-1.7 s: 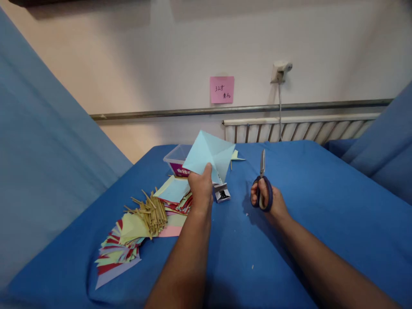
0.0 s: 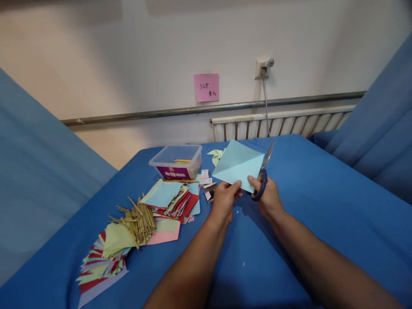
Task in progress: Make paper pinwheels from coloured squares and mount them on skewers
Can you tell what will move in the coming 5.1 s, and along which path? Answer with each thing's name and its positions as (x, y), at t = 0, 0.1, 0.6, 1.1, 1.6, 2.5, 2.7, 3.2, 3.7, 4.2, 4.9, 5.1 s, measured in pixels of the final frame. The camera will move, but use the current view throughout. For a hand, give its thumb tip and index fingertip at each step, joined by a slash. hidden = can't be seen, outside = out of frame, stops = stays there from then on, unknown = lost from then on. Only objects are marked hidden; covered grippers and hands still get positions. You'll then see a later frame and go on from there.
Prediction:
light blue creased paper square: (239, 165) (239, 164) (211, 160) (193, 156) (188, 159) (215, 158) (239, 163) (238, 166) (235, 166) (195, 159) (198, 160) (194, 160)
scissors with dark blue handles: (263, 172) (263, 172) (246, 179) (231, 199) (234, 197) (256, 173) (268, 168) (268, 167) (264, 168) (236, 194) (232, 202) (233, 201)
left hand: (243, 181)/(239, 182) (243, 180)/(240, 182) (216, 169)/(213, 168) (202, 169)/(198, 170) (199, 167)/(197, 170) (222, 170)/(219, 167) (241, 178)/(238, 180) (234, 174)/(235, 182) (228, 172)/(228, 172) (193, 167)/(191, 166) stops
right hand: (248, 176)/(256, 182) (248, 177)/(256, 183) (240, 181)/(240, 191) (225, 207)/(234, 213) (228, 204)/(235, 213) (245, 179)/(243, 180) (252, 174)/(254, 173) (249, 177)/(257, 177) (246, 179)/(254, 179) (232, 200)/(236, 210) (228, 208)/(234, 219) (229, 208)/(235, 218)

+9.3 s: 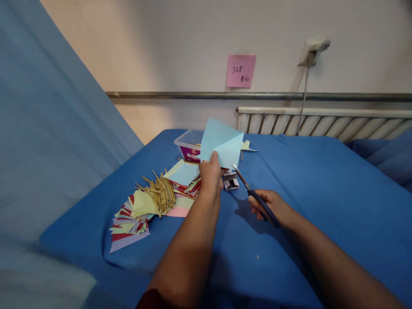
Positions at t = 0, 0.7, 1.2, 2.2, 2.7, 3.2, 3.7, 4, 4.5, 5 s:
light blue creased paper square: (221, 143) (222, 144) (224, 144) (225, 144) (227, 146) (228, 145) (229, 145) stops

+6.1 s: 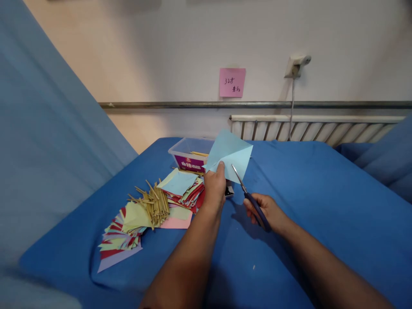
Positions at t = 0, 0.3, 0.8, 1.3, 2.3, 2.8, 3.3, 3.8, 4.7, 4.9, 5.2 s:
light blue creased paper square: (228, 154) (228, 155) (230, 154) (230, 155) (231, 154) (231, 156) (215, 151) (251, 181) (259, 163) (257, 161) (239, 154)
scissors with dark blue handles: (248, 196) (248, 196) (248, 195) (247, 195) (248, 195) (248, 195) (248, 205) (282, 170) (291, 171) (290, 170) (280, 172)
left hand: (223, 162)/(224, 161) (223, 162)/(224, 160) (224, 162)/(225, 161) (225, 162)/(225, 161) (225, 162)/(226, 162) (225, 162)/(225, 160) (213, 159)/(210, 157) (243, 183)/(242, 178) (256, 178)/(253, 177) (253, 174)/(249, 176) (236, 165)/(233, 169)
right hand: (242, 201)/(248, 211) (242, 201)/(248, 211) (242, 201)/(247, 210) (242, 200)/(247, 210) (242, 200)/(247, 210) (241, 200)/(247, 210) (249, 212)/(252, 219) (271, 177)/(272, 178) (273, 174)/(284, 184) (273, 173)/(278, 180) (268, 175)/(268, 182)

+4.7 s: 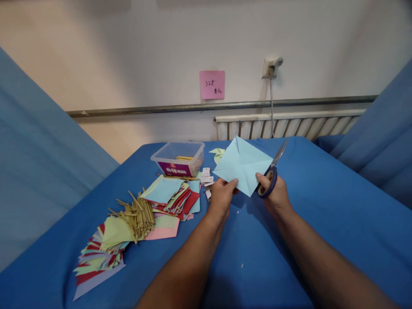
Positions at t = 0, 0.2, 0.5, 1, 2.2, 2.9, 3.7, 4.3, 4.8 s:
light blue creased paper square: (242, 164) (240, 163) (222, 158) (197, 149) (201, 151) stops
scissors with dark blue handles: (272, 169) (271, 169) (262, 172) (233, 197) (231, 203) stops
left hand: (240, 180)/(238, 179) (236, 176)/(234, 178) (219, 169)/(217, 172) (199, 164)/(200, 168) (197, 165)/(199, 174) stops
right hand: (256, 174)/(267, 183) (256, 173)/(261, 179) (251, 176)/(252, 182) (229, 203)/(231, 212) (225, 208)/(229, 219) stops

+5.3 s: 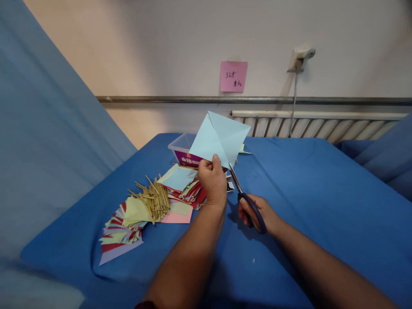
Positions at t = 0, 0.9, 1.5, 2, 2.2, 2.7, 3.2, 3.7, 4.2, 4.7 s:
light blue creased paper square: (220, 139) (220, 139) (224, 141) (225, 140) (225, 139) (228, 141) (229, 141) stops
left hand: (216, 155)/(215, 164) (217, 154)/(216, 163) (220, 155)/(219, 163) (220, 155)/(220, 164) (221, 155)/(220, 163) (225, 156)/(223, 163) (225, 156)/(223, 165) (226, 156)/(223, 164) stops

